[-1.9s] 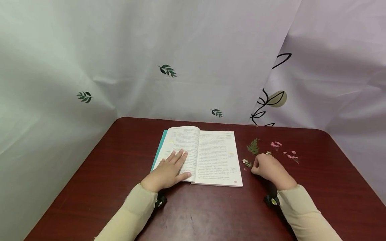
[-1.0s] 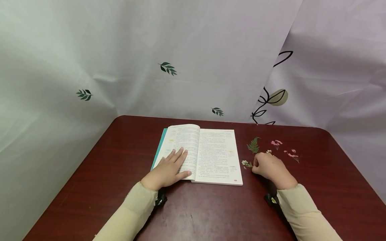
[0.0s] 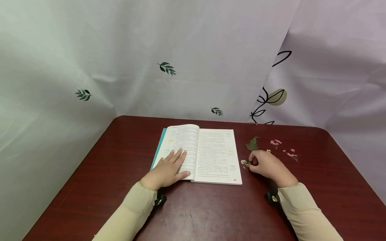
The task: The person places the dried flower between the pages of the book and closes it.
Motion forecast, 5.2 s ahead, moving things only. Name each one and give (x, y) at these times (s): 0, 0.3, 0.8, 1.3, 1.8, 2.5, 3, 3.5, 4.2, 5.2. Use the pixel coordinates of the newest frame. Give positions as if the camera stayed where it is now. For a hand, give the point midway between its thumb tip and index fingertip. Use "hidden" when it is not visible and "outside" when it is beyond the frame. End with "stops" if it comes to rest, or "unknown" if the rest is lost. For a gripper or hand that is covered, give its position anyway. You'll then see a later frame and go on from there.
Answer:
dried white flower with leafy long stem: (247, 165) (247, 165) (247, 163) (246, 158) (243, 155) (241, 148) (226, 140) (212, 138) (203, 141) (201, 144)
right hand: (250, 166) (251, 167) (251, 165) (247, 159) (242, 155) (240, 147) (225, 141) (210, 138) (202, 142) (205, 139)

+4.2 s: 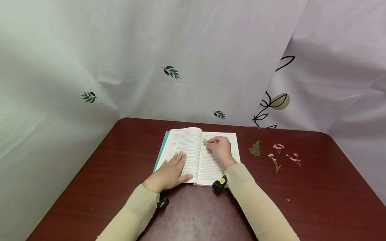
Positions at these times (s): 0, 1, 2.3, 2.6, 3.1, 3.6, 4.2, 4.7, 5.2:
green pressed fern leaf: (255, 149) (255, 149) (255, 149) (254, 149) (254, 148) (254, 150) (253, 148) (252, 142) (248, 139)
right hand: (204, 145) (208, 142) (261, 140) (259, 144) (256, 149) (255, 153) (256, 148) (255, 143) (248, 139)

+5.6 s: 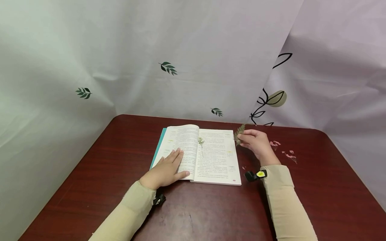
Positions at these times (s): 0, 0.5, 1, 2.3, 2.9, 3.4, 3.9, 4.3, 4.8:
green pressed fern leaf: (239, 135) (230, 135) (219, 140) (211, 143) stops
right hand: (238, 135) (228, 137) (218, 143) (212, 140) (216, 138) (233, 137) (253, 143) (264, 148) (272, 157)

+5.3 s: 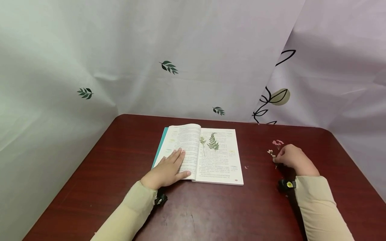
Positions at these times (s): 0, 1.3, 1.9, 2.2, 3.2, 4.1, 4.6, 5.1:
branched sprig of small cream flowers: (273, 156) (271, 156) (271, 156) (268, 153) (262, 148) (256, 143) (253, 141) (248, 138)
right hand: (276, 164) (278, 161) (280, 163) (279, 160) (272, 150) (261, 144) (257, 142) (253, 138)

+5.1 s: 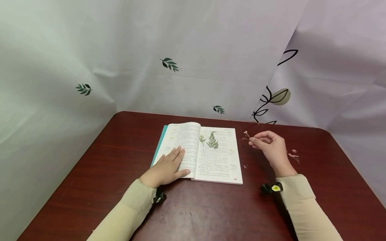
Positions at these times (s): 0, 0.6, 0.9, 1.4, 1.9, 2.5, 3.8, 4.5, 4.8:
branched sprig of small cream flowers: (248, 137) (239, 130) (233, 131) (226, 138) (225, 141) (224, 143) (224, 147) stops
right hand: (253, 138) (241, 131) (235, 131) (228, 138) (228, 143) (229, 146) (247, 140) (275, 141) (280, 142)

